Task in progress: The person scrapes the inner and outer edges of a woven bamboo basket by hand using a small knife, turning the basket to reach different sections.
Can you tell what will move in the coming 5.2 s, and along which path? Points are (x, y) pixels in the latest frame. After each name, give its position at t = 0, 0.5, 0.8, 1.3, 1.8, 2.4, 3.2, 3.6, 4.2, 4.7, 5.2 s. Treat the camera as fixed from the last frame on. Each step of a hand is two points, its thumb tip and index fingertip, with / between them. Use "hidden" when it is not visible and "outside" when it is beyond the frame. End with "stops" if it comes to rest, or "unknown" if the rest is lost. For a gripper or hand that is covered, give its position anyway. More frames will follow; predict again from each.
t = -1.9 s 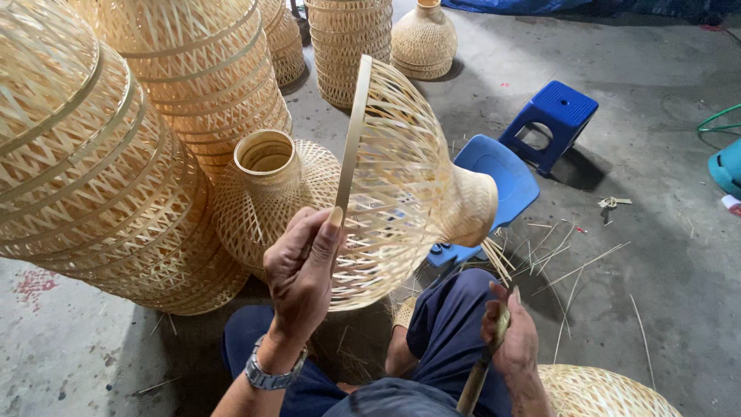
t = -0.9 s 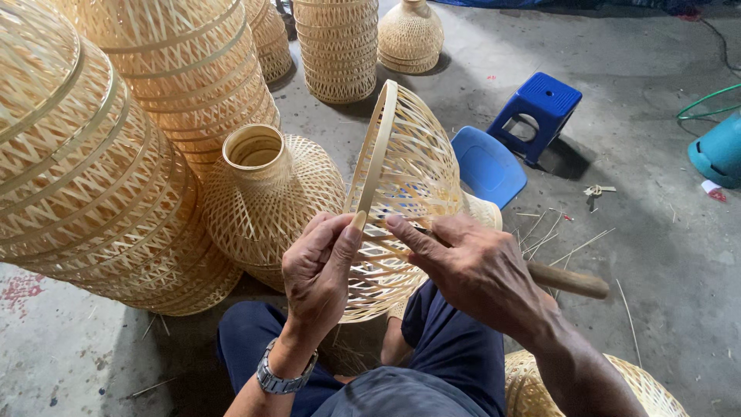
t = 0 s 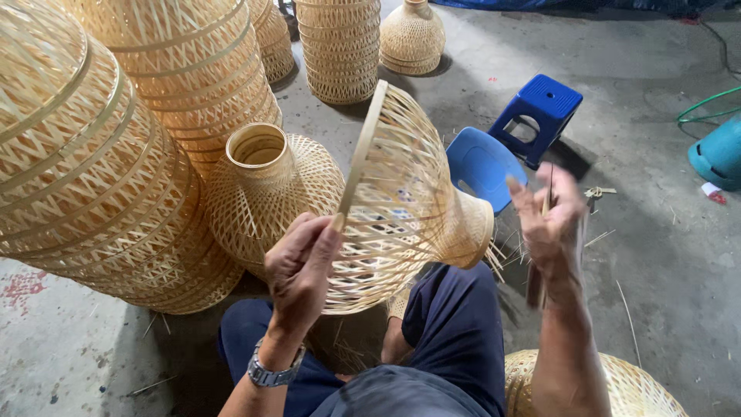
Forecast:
woven bamboo basket: (403, 199) (394, 180) (414, 151) (486, 185) (494, 192) (534, 209) (540, 179) (500, 147) (432, 111) (282, 124) (269, 191)
small wooden-handled knife: (541, 243) (490, 264) (495, 247) (452, 304) hidden hidden hidden hidden (546, 123) (357, 106) (314, 148)
left hand: (337, 230)/(345, 222) (305, 255)/(312, 245) (288, 245)/(292, 217) (317, 249)/(305, 214) (362, 254)/(333, 203) (370, 251)/(352, 206) (341, 237)/(332, 195) (286, 252)/(280, 230) (229, 312)/(202, 298) (233, 312)/(208, 298) (235, 313)/(212, 300)
right hand: (512, 183)/(538, 169) (480, 223)/(481, 228) (490, 219)/(490, 226) (495, 225)/(499, 230) (506, 230)/(510, 233) (512, 231)/(515, 232) (539, 204)/(541, 203) (553, 172)/(556, 170) (517, 130)/(520, 126) (355, 106)/(345, 94) (256, 153)/(270, 152)

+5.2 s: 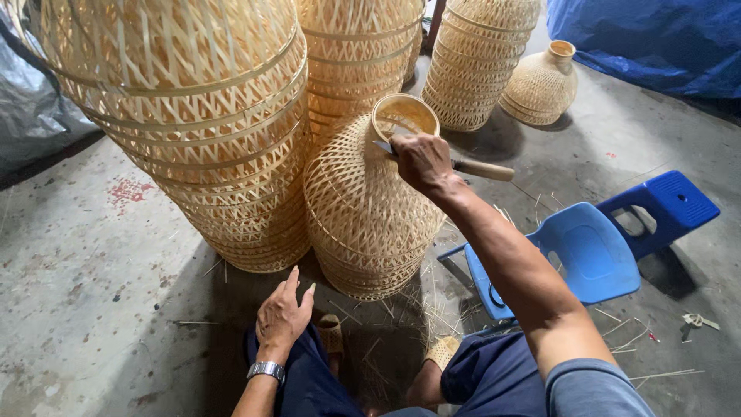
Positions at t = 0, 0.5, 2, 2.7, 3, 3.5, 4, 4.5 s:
small wooden-handled knife: (446, 162) (454, 154) (432, 173) (451, 208) (465, 325) (487, 374) outside outside
left hand: (311, 288)/(294, 267) (315, 288)/(300, 269) (313, 248)/(310, 245) (323, 246)/(323, 244) (360, 278)/(348, 268) (457, 374)/(466, 363) (403, 331)/(402, 329) (404, 331)/(399, 327)
right hand: (389, 148)/(401, 151) (394, 149)/(407, 147) (385, 165)/(393, 172) (396, 174)/(398, 152) (460, 265)/(447, 270) (480, 327)/(476, 310) outside outside

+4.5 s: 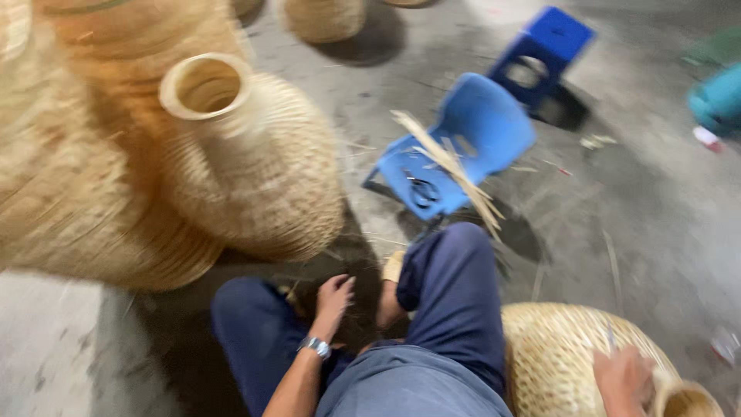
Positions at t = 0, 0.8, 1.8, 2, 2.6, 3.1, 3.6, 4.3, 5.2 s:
small wooden-handled knife: (614, 350) (666, 412) outside (683, 251) (550, 259) (553, 268) (557, 262) (525, 283) (489, 312)
woven bamboo basket: (591, 366) (629, 405) (716, 244) (601, 184) (441, 204) (435, 182) (433, 166) (405, 201) (401, 220)
left hand: (353, 277)/(350, 274) (348, 279)/(346, 277) (344, 275)/(342, 271) (344, 244)/(355, 235) (310, 223)/(319, 212) (300, 228)/(308, 215) (303, 238)/(304, 222) (288, 205)/(296, 193) (285, 211)/(304, 221)
right hand: (586, 332)/(616, 335) (606, 385)/(638, 398) (712, 292)/outside (644, 233)/(677, 256) (512, 250)/(532, 254) (513, 266)/(529, 255) (531, 236)/(531, 234) (509, 256)/(510, 271) (500, 259)/(489, 254)

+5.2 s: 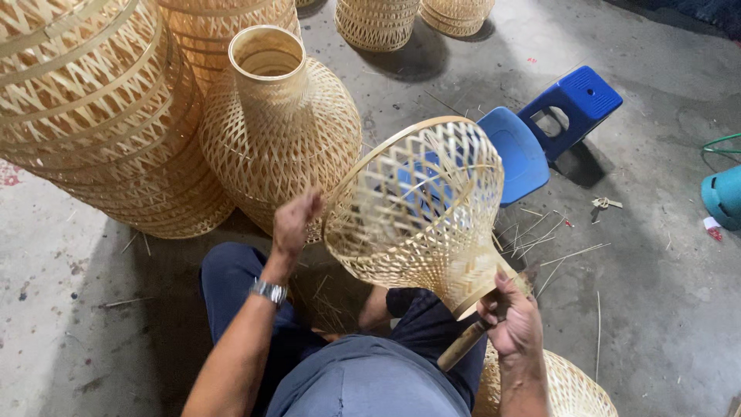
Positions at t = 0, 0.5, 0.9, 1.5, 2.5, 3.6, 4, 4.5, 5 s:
small wooden-handled knife: (484, 324) (487, 327) (490, 324) (481, 328) (489, 322) (512, 318) (528, 319) (540, 315) (541, 310)
woven bamboo basket: (426, 214) (433, 215) (435, 213) (426, 217) (436, 210) (441, 209) (459, 201) (480, 188) (467, 192)
left hand: (310, 195)/(324, 208) (324, 232)/(332, 218) (325, 226)/(338, 216) (331, 216)/(342, 205) (370, 180)/(370, 186) (369, 196)/(373, 192) (364, 218)/(371, 201) (370, 232)/(372, 210) (362, 228)/(364, 208)
right hand: (503, 275)/(492, 270) (510, 278)/(499, 269) (513, 276)/(504, 271) (490, 280)/(488, 280) (485, 292)/(484, 287) (496, 300)/(492, 303) (505, 305)/(499, 296) (524, 297)/(517, 280) (522, 290)/(516, 280)

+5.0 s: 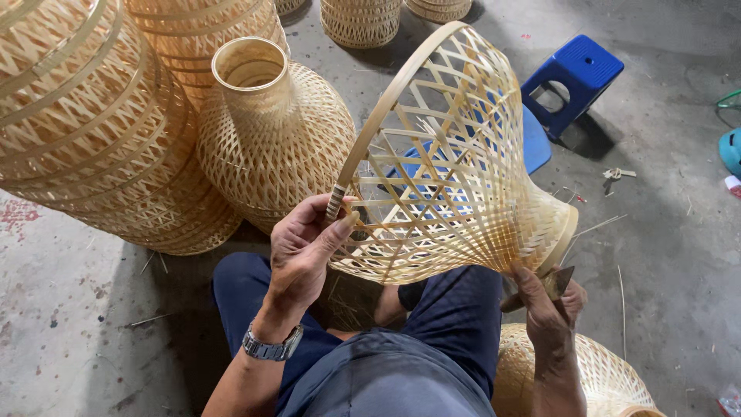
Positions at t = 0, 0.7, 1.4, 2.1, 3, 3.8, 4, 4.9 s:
small wooden-handled knife: (544, 288) (535, 293) (535, 301) (528, 293) (539, 279) (531, 280) (529, 283) (526, 287)
woven bamboo basket: (454, 176) (445, 181) (433, 192) (426, 198) (437, 175) (438, 173) (431, 179) (427, 187)
left hand: (347, 223)/(348, 202) (353, 229)/(351, 214) (335, 202)/(344, 187) (331, 215)/(341, 201) (332, 208)/(341, 193) (322, 222)/(339, 203) (326, 193)/(336, 167) (331, 203)/(344, 190)
right hand: (522, 270)/(517, 260) (515, 277)/(510, 269) (504, 283)/(522, 307) (501, 282)/(499, 278) (514, 260)/(523, 284) (519, 262)/(509, 260) (508, 267)/(507, 281) (502, 271)/(499, 263)

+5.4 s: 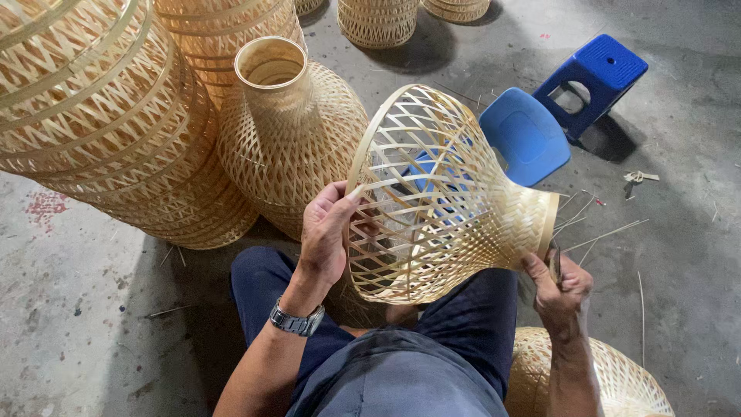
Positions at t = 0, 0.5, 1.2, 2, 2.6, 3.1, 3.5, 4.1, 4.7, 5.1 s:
small wooden-handled knife: (553, 266) (548, 275) (539, 276) (536, 281) (546, 288) (469, 285) (458, 273) (557, 257) (540, 283) (529, 285)
woven bamboo basket: (445, 199) (439, 194) (433, 201) (419, 229) (422, 226) (425, 226) (425, 222) (417, 228) (426, 214) (426, 210)
left hand: (355, 195)/(367, 185) (355, 213)/(357, 199) (362, 212)/(352, 193) (314, 241)/(380, 218) (341, 244)/(395, 226) (346, 252)/(399, 228) (347, 257)/(391, 242) (339, 255)/(384, 237) (329, 221)/(348, 215) (334, 228)/(338, 215)
right hand: (529, 262)/(527, 259) (520, 267)/(516, 258) (512, 266)/(509, 254) (515, 277)/(514, 281) (498, 269)/(504, 251) (410, 287)/(415, 235) (403, 265)/(416, 234) (528, 247)/(555, 237) (516, 269)/(515, 265) (505, 269)/(505, 270)

